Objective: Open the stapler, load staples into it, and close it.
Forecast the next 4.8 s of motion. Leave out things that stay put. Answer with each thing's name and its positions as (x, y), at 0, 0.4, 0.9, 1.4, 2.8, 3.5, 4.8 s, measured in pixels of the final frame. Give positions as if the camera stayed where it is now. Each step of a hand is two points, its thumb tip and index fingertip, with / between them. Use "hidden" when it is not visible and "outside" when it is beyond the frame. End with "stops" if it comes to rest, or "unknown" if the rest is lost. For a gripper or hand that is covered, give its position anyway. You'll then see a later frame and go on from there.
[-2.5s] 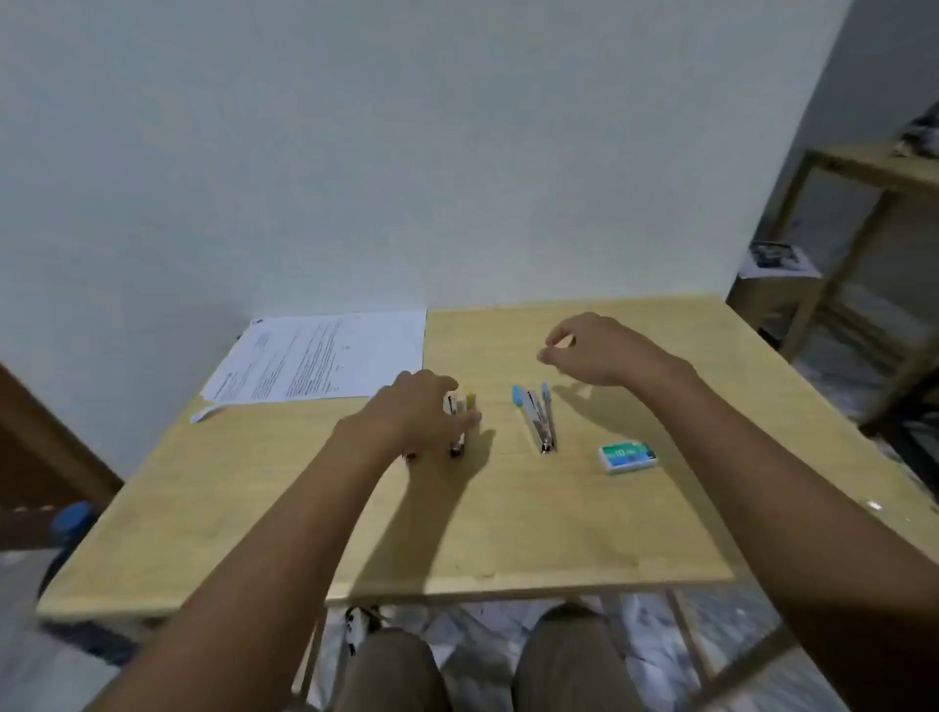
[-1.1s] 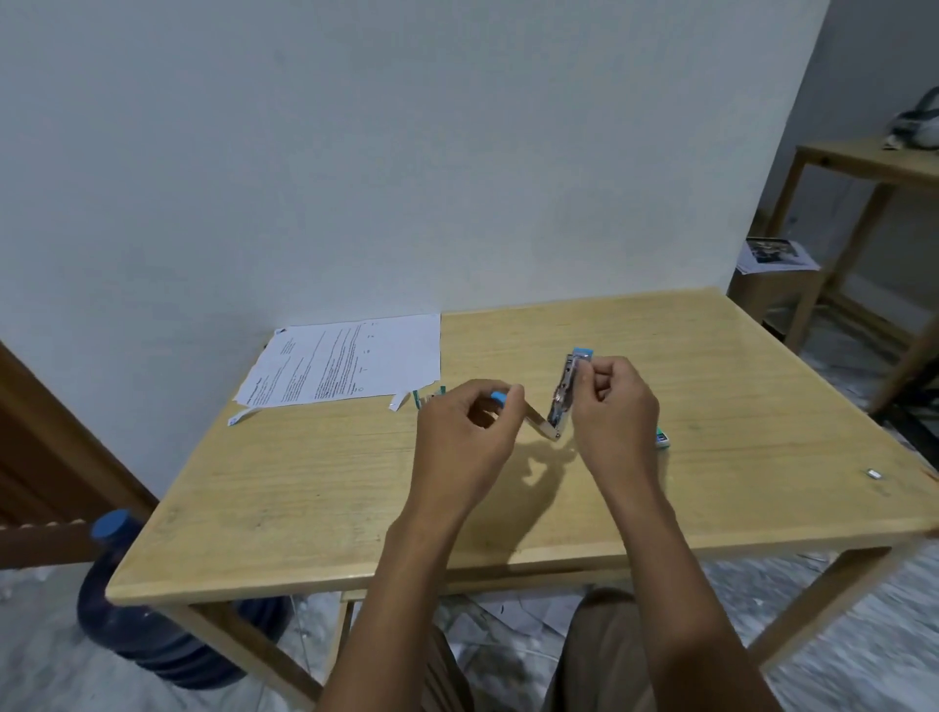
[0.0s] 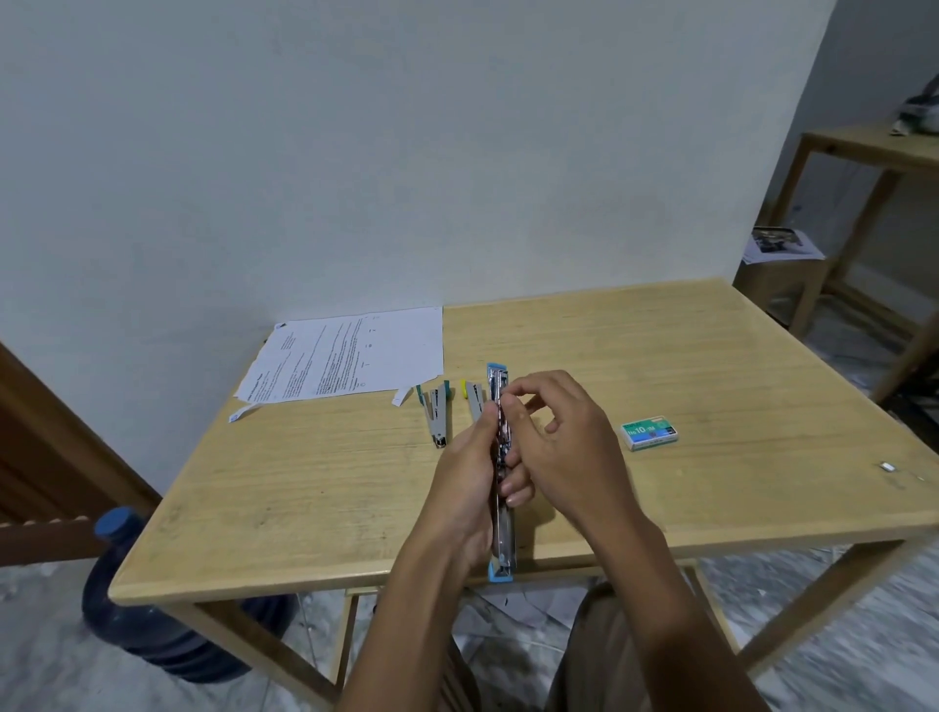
blue-tipped metal stapler: (500, 470) (498, 473) (497, 474) (494, 474) (489, 469) (494, 475) (478, 458)
left hand: (497, 402)/(534, 417) (490, 406)/(529, 427) (493, 409)/(528, 434) (486, 408)/(523, 434) (483, 408)/(508, 428) (498, 404)/(525, 424) (483, 401)/(506, 431)
right hand: (506, 396)/(501, 392) (508, 416)/(505, 411) (511, 426)/(510, 423) (501, 445)/(503, 438) (497, 447)/(505, 446) (485, 409)/(494, 375) (556, 391)/(513, 397)

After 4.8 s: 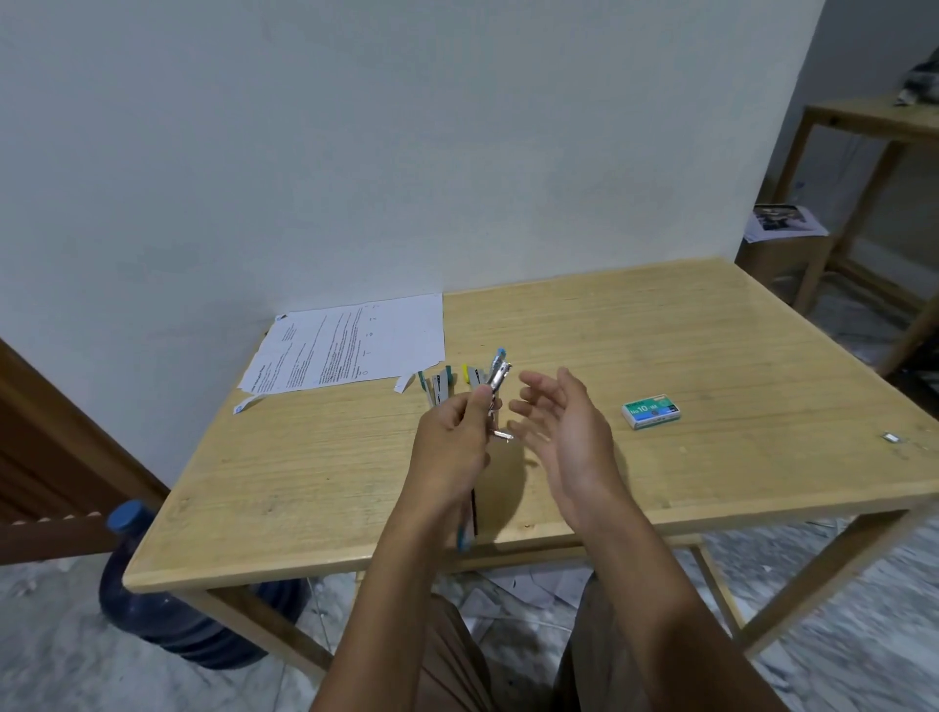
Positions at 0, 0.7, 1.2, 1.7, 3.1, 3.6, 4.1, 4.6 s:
blue-tipped metal stapler: (481, 440) (476, 441) (501, 440) (502, 429) (470, 456) (470, 456) (470, 456) (494, 437)
small strip of staples: hidden hidden hidden hidden hidden hidden (619, 405) (595, 390)
left hand: (485, 383)/(509, 412) (490, 403)/(503, 434) (504, 414)/(501, 431) (512, 409)/(502, 412) (618, 437)/(608, 417) (622, 435)/(611, 415) (619, 436)/(603, 404) (519, 418)/(494, 413)
right hand: (558, 371)/(515, 379) (577, 382)/(561, 361) (605, 356)/(597, 338) (656, 394)/(665, 390) (668, 433)/(655, 405) (611, 420)/(606, 418) (620, 404)/(618, 408) (602, 387)/(593, 386)

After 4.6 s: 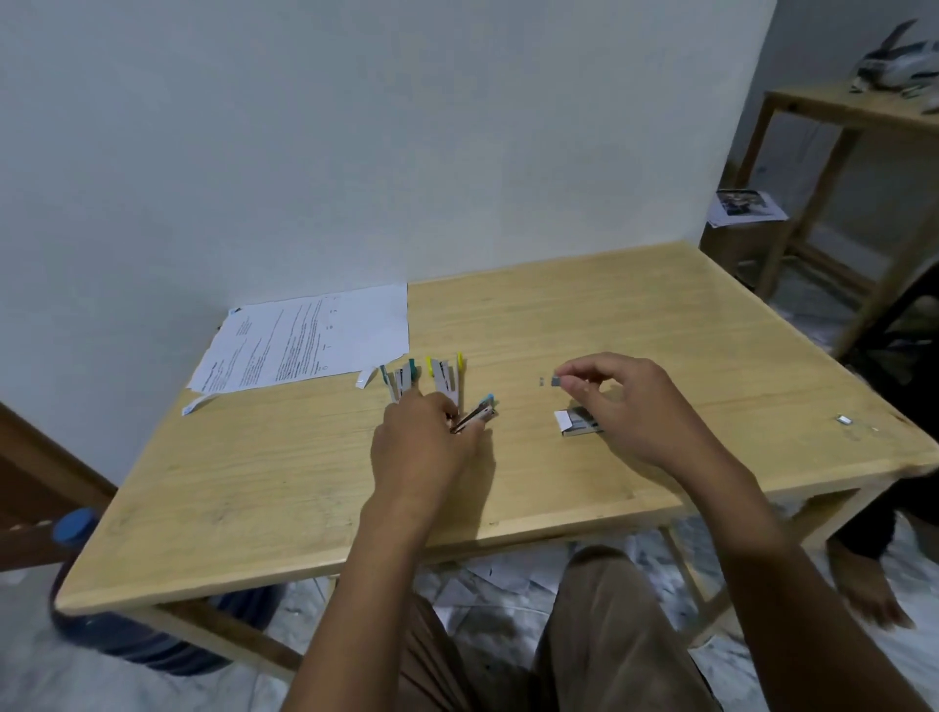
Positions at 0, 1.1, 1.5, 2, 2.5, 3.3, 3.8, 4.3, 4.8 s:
blue-tipped metal stapler: (456, 432) (470, 462) (467, 465) stops
small strip of staples: (556, 382) (482, 409) (480, 409) hidden hidden hidden hidden hidden hidden
left hand: (481, 412)/(456, 407) (486, 427)/(512, 417) stops
right hand: (563, 378)/(554, 377) (490, 407)/(474, 398) (487, 401)/(468, 395) (484, 410)/(486, 398) (495, 436)/(479, 417) (496, 440)/(478, 420) (495, 413)/(487, 398) (494, 431)/(489, 422) (493, 421)/(490, 410)

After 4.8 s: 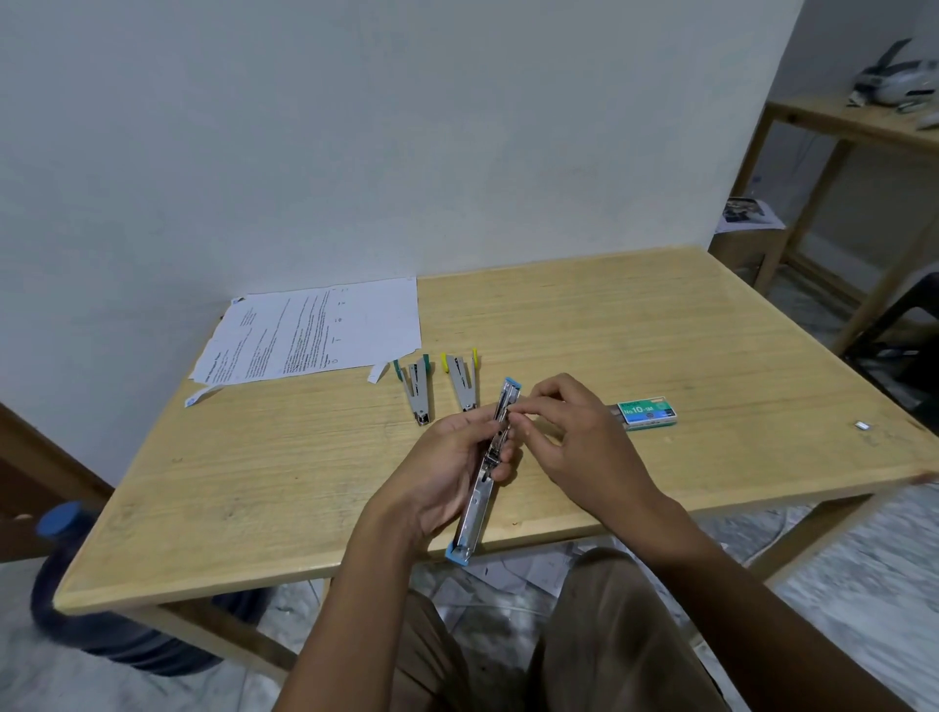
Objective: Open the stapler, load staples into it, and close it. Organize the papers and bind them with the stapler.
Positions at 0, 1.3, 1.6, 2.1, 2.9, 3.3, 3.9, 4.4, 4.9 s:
blue-tipped metal stapler: (486, 468) (482, 453) (498, 418) (503, 413) (511, 380) (463, 345) (457, 347) (462, 336) (469, 354)
white printed papers: (312, 332) (312, 332) (312, 332) (312, 332) (312, 332) (312, 332) (312, 335) (303, 337) (291, 339)
left hand: (505, 423)/(532, 418) (488, 407)/(504, 397) (494, 407)/(522, 396) (519, 422)/(526, 400) (288, 338)/(268, 350) (268, 355)/(207, 382) (265, 363)/(198, 387) (226, 368)/(174, 352) (221, 348)/(219, 329)
right hand: (516, 419)/(512, 408) (467, 543)/(470, 494) (514, 405)/(508, 395) (520, 361)/(501, 383) (487, 317)/(479, 352) (428, 289)/(432, 322) (434, 290)/(431, 315) (441, 268)/(435, 301) (448, 288)/(440, 320)

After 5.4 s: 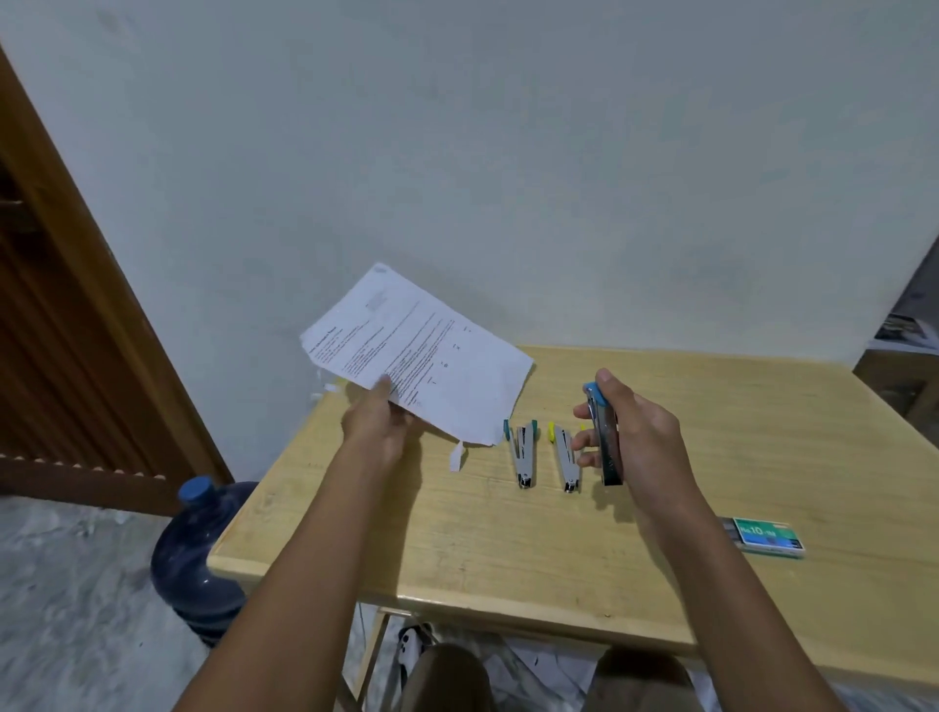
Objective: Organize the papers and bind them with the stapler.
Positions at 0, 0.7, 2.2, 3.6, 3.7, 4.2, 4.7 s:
blue-tipped metal stapler: (605, 433) (627, 440) (607, 420) (611, 407) (626, 401) (639, 389) (639, 374)
white printed papers: (418, 355) (435, 261) (493, 350) (486, 408) (502, 386) (516, 373) (501, 409)
left hand: (394, 378)/(393, 377) (426, 339)/(432, 335) (440, 386)/(436, 354) (424, 367)/(407, 323) (403, 376)/(360, 340) (446, 384)/(457, 366) (439, 389)/(448, 372)
right hand: (601, 370)/(578, 401) (626, 374)/(601, 400) (557, 397)/(555, 404) (557, 396)/(553, 409) (579, 375)/(576, 381) (579, 360)/(577, 356) (590, 373)/(602, 382)

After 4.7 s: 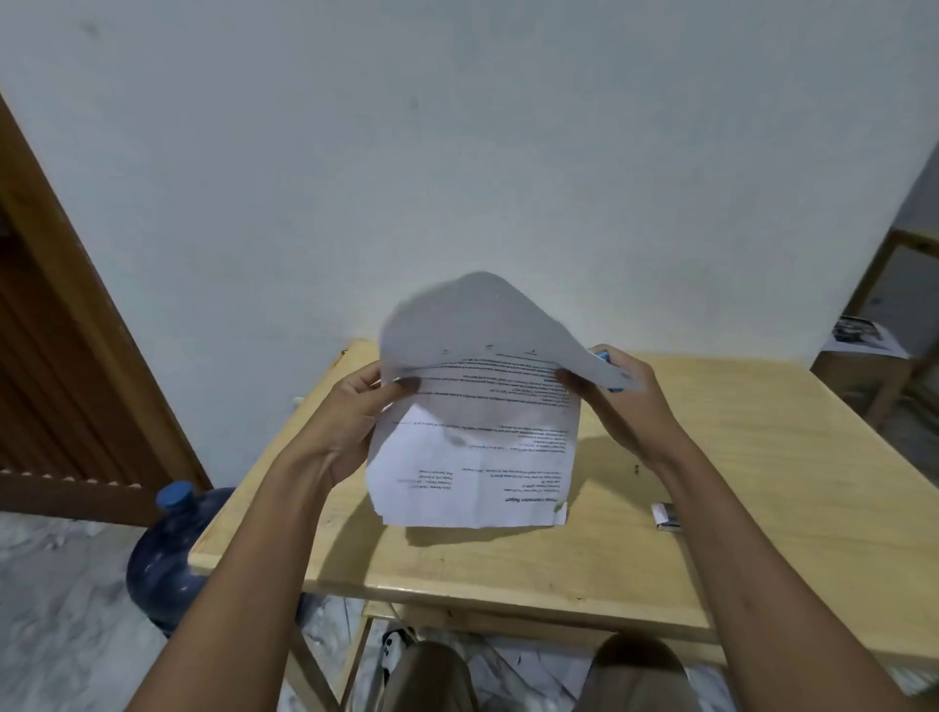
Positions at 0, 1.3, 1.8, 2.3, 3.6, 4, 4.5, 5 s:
blue-tipped metal stapler: (607, 370) (623, 425) (612, 389) (617, 376) (626, 382) (565, 407) (544, 432) (535, 448)
white printed papers: (478, 404) (485, 445) (487, 417) (491, 443) (513, 455) (457, 466) (431, 490) (439, 503)
left hand: (419, 386)/(428, 371) (388, 420)/(392, 419) (393, 402)/(391, 399) (377, 396)/(394, 412) (422, 396)/(419, 409) (480, 394)/(471, 407) (486, 397)/(487, 413) (489, 403)/(492, 417)
right hand: (562, 369)/(573, 377) (570, 378)/(573, 405) (560, 369)/(555, 361) (589, 372)/(586, 381) (576, 371)/(591, 395) (517, 395)/(530, 420) (500, 418)/(505, 437) (502, 474)/(509, 436)

